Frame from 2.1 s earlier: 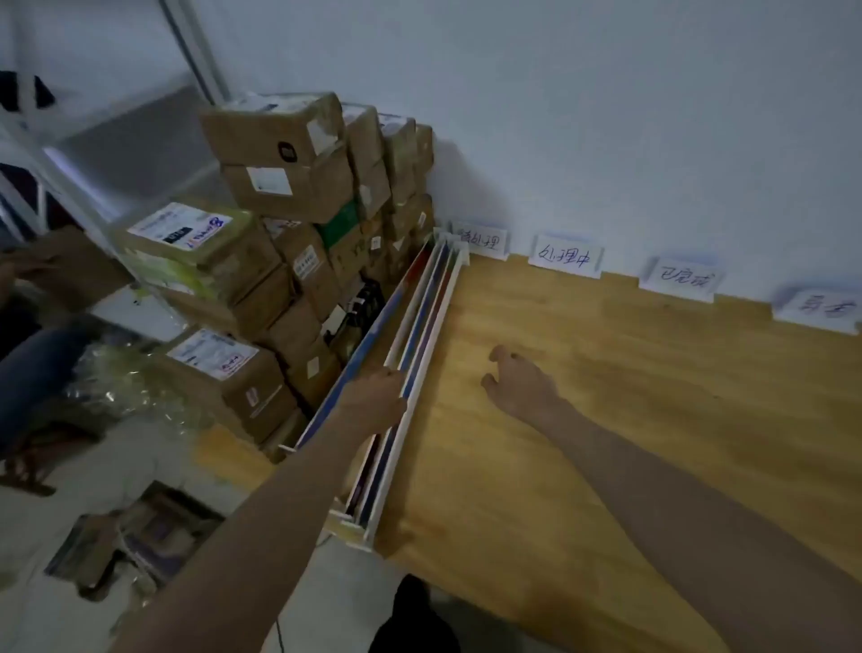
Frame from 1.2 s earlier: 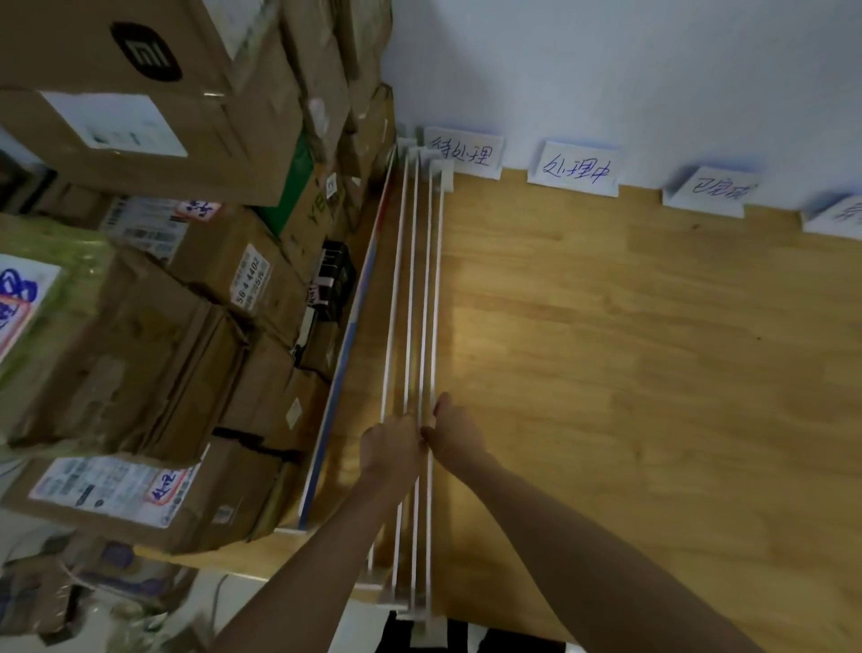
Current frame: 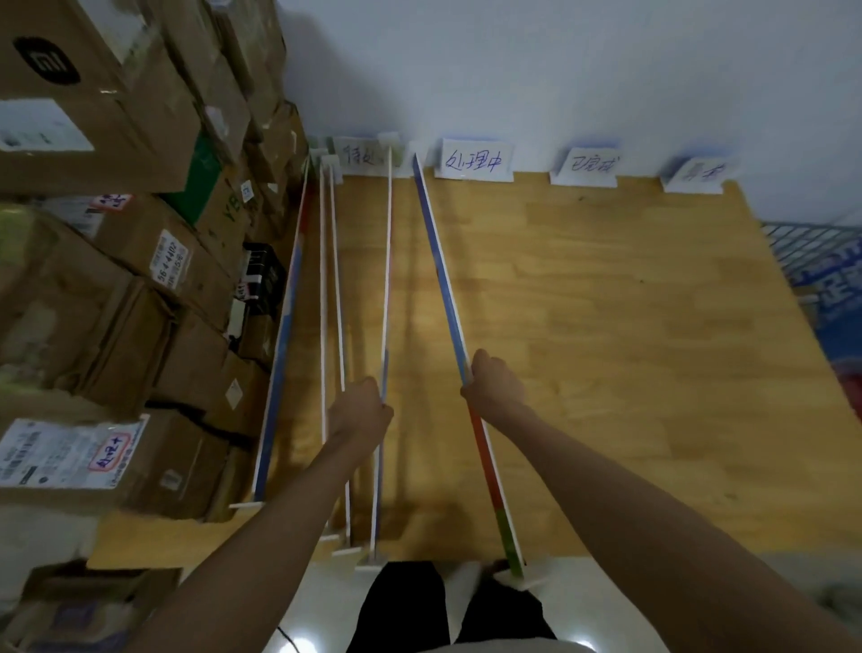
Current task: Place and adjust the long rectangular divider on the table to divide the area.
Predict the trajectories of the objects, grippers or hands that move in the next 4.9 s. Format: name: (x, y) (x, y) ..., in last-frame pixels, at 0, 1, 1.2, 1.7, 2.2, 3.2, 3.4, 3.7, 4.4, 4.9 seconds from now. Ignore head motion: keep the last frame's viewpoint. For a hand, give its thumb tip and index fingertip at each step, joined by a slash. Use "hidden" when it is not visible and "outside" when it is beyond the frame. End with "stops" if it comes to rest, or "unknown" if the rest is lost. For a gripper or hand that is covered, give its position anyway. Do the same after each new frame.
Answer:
long divider with blue, red and green side: (458, 343) (729, 416) (762, 407) (823, 366) (845, 346) (819, 326) (819, 329) (822, 330) (826, 337) (834, 341)
long white divider strip: (385, 337) (564, 387) (597, 374) (655, 336) (670, 335) (691, 326) (695, 326) (695, 323) (689, 329) (691, 334)
left hand: (386, 402)/(376, 401) (573, 474)/(562, 473) (603, 456)/(597, 457) (665, 394)/(654, 391) (691, 386)/(683, 384) (729, 376)/(718, 375) (733, 375)/(724, 374) (740, 384)/(727, 376) (733, 386)/(721, 379) (741, 386)/(719, 380)
right hand: (466, 386)/(477, 371) (748, 476)/(756, 461) (778, 460)/(790, 449) (841, 411)/(847, 404) (859, 383)/outside (835, 362)/(843, 353) (835, 364)/(845, 356) (840, 375)/(851, 367) (849, 380)/(856, 371) (855, 370)/outside

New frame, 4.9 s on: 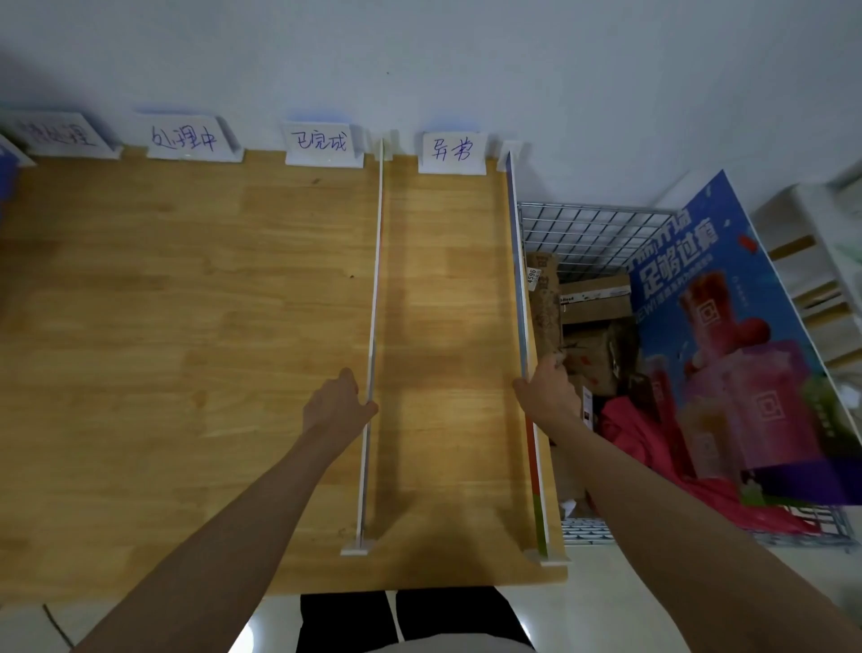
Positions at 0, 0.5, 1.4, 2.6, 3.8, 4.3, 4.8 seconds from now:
long white divider strip: outside outside outside outside (21, 357) (117, 376) (177, 358)
left hand: (373, 400)/(352, 392) (300, 352)/(285, 341) outside outside outside outside outside
right hand: (518, 379)/(545, 363) (434, 318)/(439, 300) (42, 449)/(57, 399) outside outside (36, 455)/(62, 438) (116, 417)/(138, 401)

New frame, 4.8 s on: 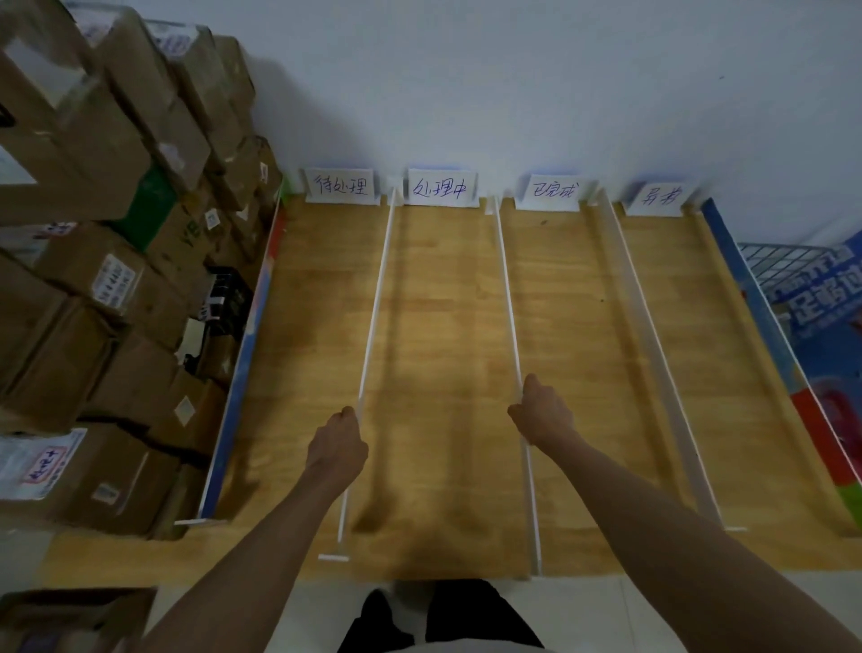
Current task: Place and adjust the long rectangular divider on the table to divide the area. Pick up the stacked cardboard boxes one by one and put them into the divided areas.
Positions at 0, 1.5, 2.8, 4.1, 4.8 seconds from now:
long white divider strip: (517, 364) (528, 337) (524, 336) (500, 360) (500, 360)
long white divider strip: (368, 357) (380, 341) (380, 342) (387, 355) (387, 355)
left hand: (352, 440)/(350, 427) (382, 428)/(369, 406) (382, 422)/(370, 399) (232, 429)/(211, 400) outside
right hand: (518, 407)/(528, 395) (522, 406)/(538, 389) (523, 390)/(536, 385) (359, 381)/(368, 346) (89, 471)/(132, 417)

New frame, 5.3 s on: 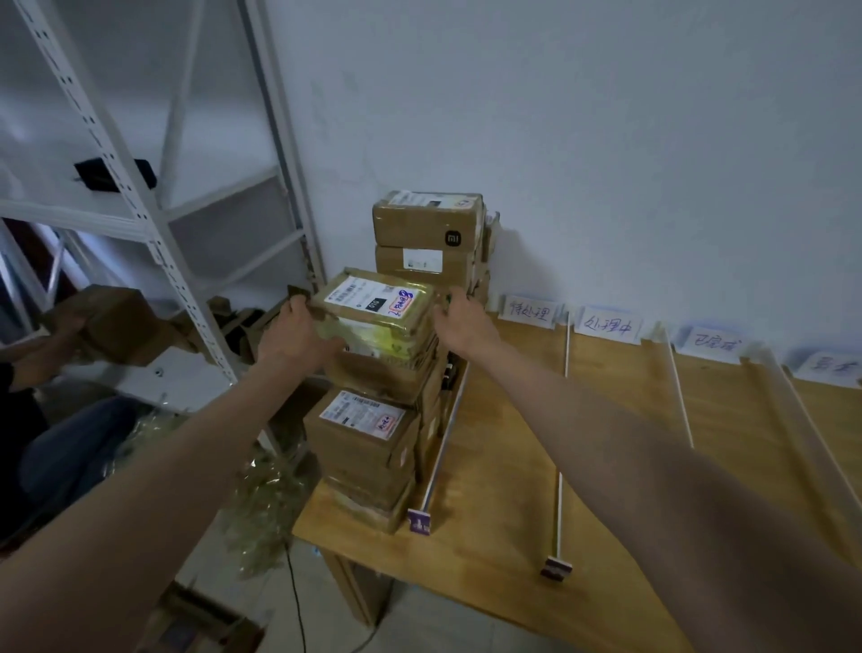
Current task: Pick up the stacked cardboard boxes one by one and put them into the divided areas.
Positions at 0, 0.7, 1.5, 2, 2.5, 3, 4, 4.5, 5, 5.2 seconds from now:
cardboard box with yellow-green tape: (377, 312) (382, 289) (521, 401) (554, 445) (550, 429) (556, 403) (541, 335) (544, 337) stops
left hand: (343, 343)/(309, 307) (353, 296)/(320, 253) (497, 392)/(484, 420) (532, 437)/(517, 456) (537, 421)/(528, 436) (550, 391)/(537, 410) (534, 322)/(532, 340) (535, 329)/(532, 341) (541, 333)/(530, 334) (553, 345)/(539, 338)
right hand: (437, 301)/(449, 293) (417, 279)/(429, 288) (549, 420)/(549, 444) (610, 456)/(607, 497) (660, 443)/(666, 430) (649, 412)/(652, 402) (618, 357)/(625, 352) (617, 365)/(624, 360) (618, 358)/(625, 350) (628, 359)/(633, 348)

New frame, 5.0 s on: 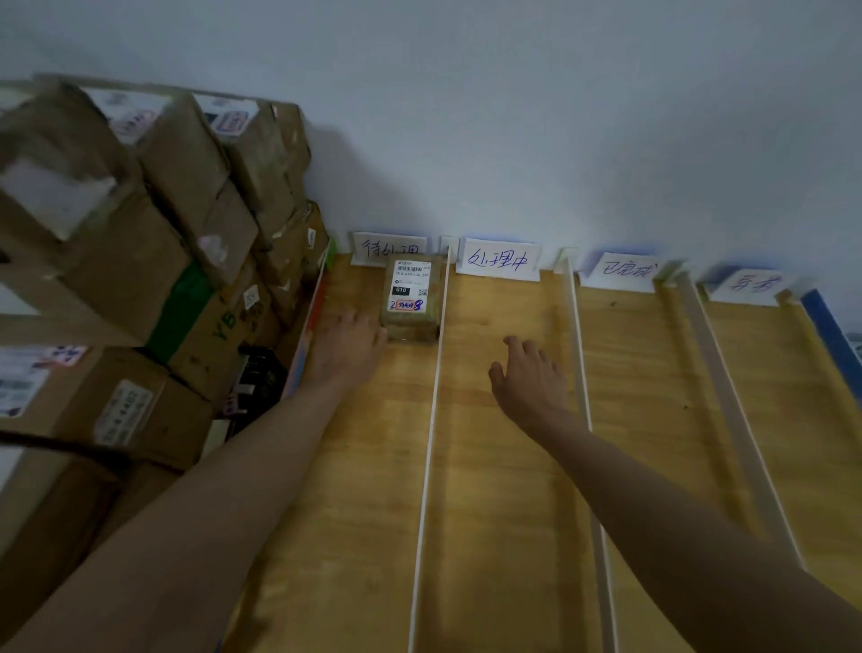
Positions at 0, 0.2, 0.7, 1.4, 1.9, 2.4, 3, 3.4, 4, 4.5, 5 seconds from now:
cardboard box with Mi logo: (54, 162) (54, 162) (54, 162) (54, 162) (35, 176) outside (274, 237) (483, 445) outside outside outside
left hand: (380, 327)/(370, 323) (384, 370)/(368, 350) (311, 537)/(280, 479) outside outside outside outside (295, 488)/(306, 378) outside/(634, 625) outside/(808, 613) (853, 521)/(794, 473)
right hand: (496, 360)/(508, 338) (502, 386)/(513, 356) (506, 539)/(519, 477) (184, 453)/(227, 378) outside/(20, 148) outside (169, 389)/(255, 387) (514, 608)/(525, 598) outside outside outside

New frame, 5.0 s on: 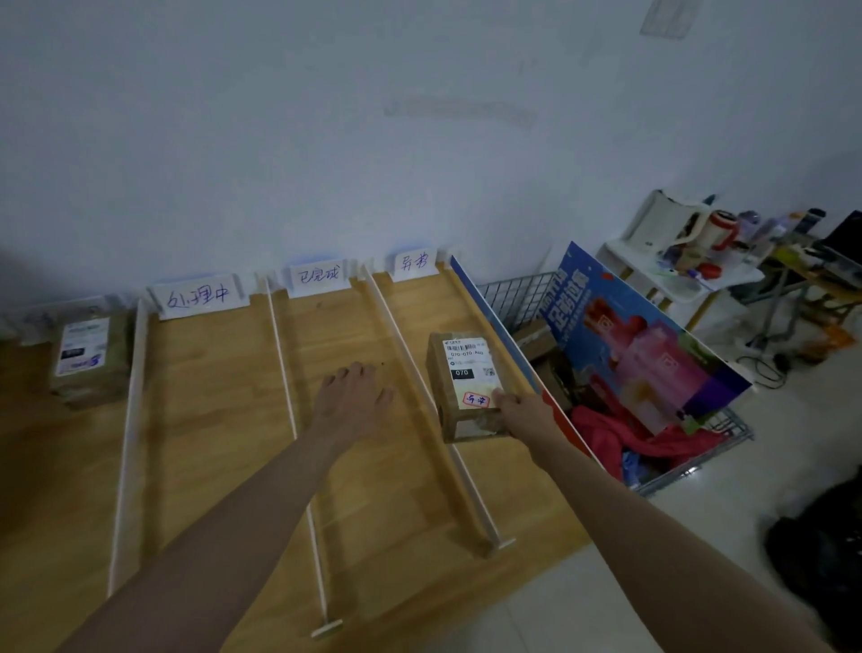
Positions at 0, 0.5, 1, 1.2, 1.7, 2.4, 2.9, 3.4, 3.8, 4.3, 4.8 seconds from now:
cardboard box with Mi logo: (466, 384) (453, 335) (430, 309) (416, 302) (402, 295) (405, 298) stops
left hand: (390, 384)/(371, 371) (392, 350)/(372, 346) (390, 331)/(373, 330) (382, 324)/(365, 323) (377, 336)/(361, 337) (373, 343)/(356, 342) (371, 333)/(351, 333) (366, 352)/(343, 349) (334, 380)/(306, 375) (171, 520)/(130, 524) outside
right hand: (495, 389)/(497, 411) (476, 341)/(476, 361) (444, 312)/(447, 331) (431, 305)/(434, 326) (417, 304)/(421, 317) (424, 299)/(433, 311) (440, 303)/(446, 298) (453, 329)/(456, 314) (432, 346)/(431, 326) (301, 410)/(296, 379) outside

